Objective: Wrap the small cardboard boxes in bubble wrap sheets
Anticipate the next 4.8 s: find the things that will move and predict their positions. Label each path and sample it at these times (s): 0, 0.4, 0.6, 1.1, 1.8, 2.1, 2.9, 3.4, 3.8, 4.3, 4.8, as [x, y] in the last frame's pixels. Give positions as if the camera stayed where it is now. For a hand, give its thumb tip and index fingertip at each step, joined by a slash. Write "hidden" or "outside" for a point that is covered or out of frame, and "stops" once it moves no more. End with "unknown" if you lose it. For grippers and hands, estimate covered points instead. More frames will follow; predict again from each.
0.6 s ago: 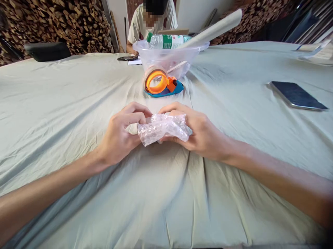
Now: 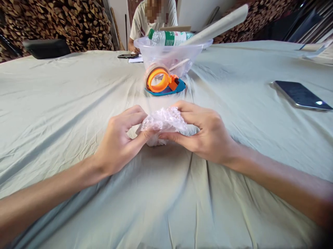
small bubble-wrapped box: [162, 127] [158, 133] [157, 134] [155, 136] [158, 134] [154, 136] [162, 137] [161, 139] [160, 137] stops
left hand: [159, 125]/[149, 138] [158, 124]/[145, 107] [153, 123]/[157, 126] [161, 150]/[151, 131] [150, 153]/[163, 107] [133, 129]/[141, 117] [143, 138]/[168, 132] [144, 134]/[160, 129] [143, 133]/[158, 128] [143, 134]/[159, 131] [165, 161]/[165, 106]
right hand: [156, 136]/[173, 138] [157, 131]/[176, 141] [159, 127]/[176, 141] [155, 130]/[167, 122] [155, 147]/[151, 125] [155, 146]/[152, 124] [155, 153]/[152, 127] [155, 154]/[151, 121] [160, 152]/[154, 122] [156, 152]/[156, 125] [157, 151]/[161, 127]

